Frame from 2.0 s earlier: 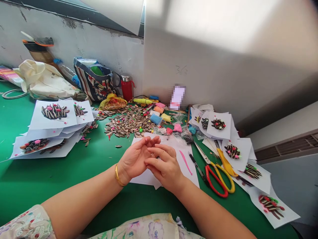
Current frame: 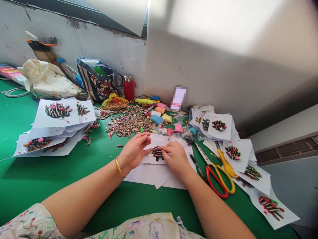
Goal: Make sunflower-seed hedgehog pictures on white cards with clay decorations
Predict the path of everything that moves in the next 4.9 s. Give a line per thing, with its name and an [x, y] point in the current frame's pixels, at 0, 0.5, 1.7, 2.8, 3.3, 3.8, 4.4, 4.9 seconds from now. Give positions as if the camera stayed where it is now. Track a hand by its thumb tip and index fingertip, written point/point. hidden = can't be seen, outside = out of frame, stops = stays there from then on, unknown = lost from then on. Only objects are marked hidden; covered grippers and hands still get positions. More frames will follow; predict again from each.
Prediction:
left hand: [149, 136]/[149, 135] [148, 135]/[151, 133] [140, 132]/[159, 135] [139, 131]/[157, 133] [153, 137]/[154, 137] [154, 152]/[155, 152] [153, 151]/[154, 153] [156, 143]/[147, 152]
right hand: [164, 150]/[158, 149] [163, 150]/[158, 148] [152, 160]/[147, 158] [151, 161]/[146, 159] [165, 149]/[164, 149] [161, 151]/[159, 150] [160, 151]/[158, 151] [181, 137]/[175, 132]

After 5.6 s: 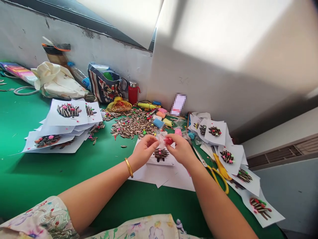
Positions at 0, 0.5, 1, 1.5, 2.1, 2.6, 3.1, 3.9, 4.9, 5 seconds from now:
red clay in clear plastic bag: [165, 140] [165, 148] [166, 146] [166, 145] [167, 146] [167, 144] [167, 146] stops
left hand: [159, 142]/[157, 143] [160, 146]/[161, 145] [163, 147]/[157, 144] [162, 146]/[155, 142] [152, 134]/[150, 140] [163, 147]/[159, 144] [163, 145]/[157, 145] [163, 146]/[156, 142] [164, 147]/[164, 147] [165, 148]/[165, 148]
right hand: [168, 143]/[166, 138] [168, 148]/[165, 148] [170, 147]/[167, 147] [170, 147]/[166, 145] [171, 148]/[166, 144] [171, 147]/[167, 144] [166, 151]/[165, 145] [166, 151]/[164, 146] [166, 152]/[165, 148] [167, 151]/[165, 149]

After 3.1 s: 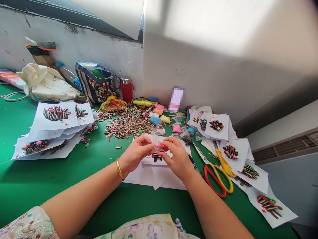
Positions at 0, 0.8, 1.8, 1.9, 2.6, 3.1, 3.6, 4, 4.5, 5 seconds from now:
red clay in clear plastic bag: [160, 146] [160, 146] [161, 148] [161, 149] [162, 150] [162, 150] [162, 149] [162, 148] [171, 137] [171, 137]
left hand: [157, 146]/[151, 146] [157, 146]/[150, 142] [158, 148]/[159, 147] [159, 149]/[160, 148] [156, 151]/[158, 150] [156, 150]/[159, 150] [155, 147]/[157, 149] [158, 147]/[156, 148] [155, 143]/[154, 141] [161, 151]/[161, 153]
right hand: [161, 151]/[160, 145] [161, 151]/[159, 145] [161, 152]/[159, 148] [162, 151]/[159, 149] [164, 151]/[161, 151] [165, 151]/[163, 152] [167, 151]/[164, 151] [165, 149]/[164, 148] [175, 141]/[170, 137] [157, 157]/[156, 146]

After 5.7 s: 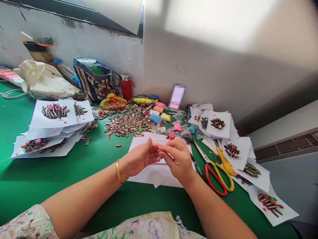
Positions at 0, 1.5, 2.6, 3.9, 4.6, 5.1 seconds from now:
small red clay ball: [159, 151] hidden [144, 157] [168, 142] [165, 149] [164, 148]
left hand: [154, 140]/[162, 148] [130, 127]/[149, 129] [131, 129]/[151, 130] [151, 135]/[154, 142] [150, 135]/[151, 140] [150, 136]/[152, 141]
right hand: [162, 152]/[157, 148] [142, 180]/[137, 159] [151, 165]/[141, 152] [168, 144]/[167, 142] [168, 148]/[166, 149] [167, 149]/[165, 149]

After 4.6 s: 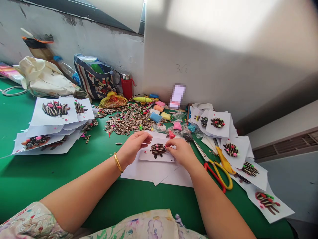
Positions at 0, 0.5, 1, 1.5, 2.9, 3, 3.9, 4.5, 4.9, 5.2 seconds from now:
red clay in clear plastic bag: [171, 134] [171, 134] [171, 134] [172, 134] [163, 146] [163, 146] [165, 149] stops
left hand: [150, 133]/[151, 138] [151, 134]/[152, 139] [151, 134]/[152, 139] [151, 134]/[152, 140] [157, 146]/[160, 143] [158, 148]/[161, 145] [158, 151]/[161, 150] stops
right hand: [168, 147]/[166, 147] [167, 147]/[165, 147] [166, 147]/[164, 149] [171, 138]/[175, 134] [161, 147]/[158, 144] [160, 147]/[156, 146] [160, 149]/[160, 150] [161, 149]/[161, 149] stops

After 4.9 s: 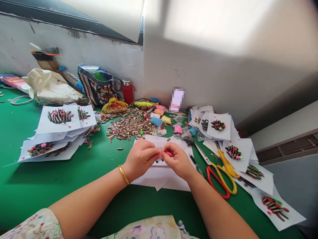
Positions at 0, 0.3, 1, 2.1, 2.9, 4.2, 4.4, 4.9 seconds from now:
red clay in clear plastic bag: [166, 154] [166, 154] [165, 153] [164, 152] [164, 147] [175, 138] [172, 140] [172, 139]
left hand: [159, 154]/[161, 154] [161, 155]/[162, 153] [158, 151]/[161, 150] [158, 151]/[158, 152] [156, 146]/[158, 142] [153, 140]/[154, 145] [153, 141]/[155, 140] [153, 141]/[154, 140]
right hand: [162, 154]/[163, 154] [163, 153]/[164, 153] [164, 152]/[164, 152] [163, 151]/[163, 151] [165, 147]/[167, 146] [175, 139]/[176, 137] [176, 139]/[176, 135] [176, 141]/[172, 137]

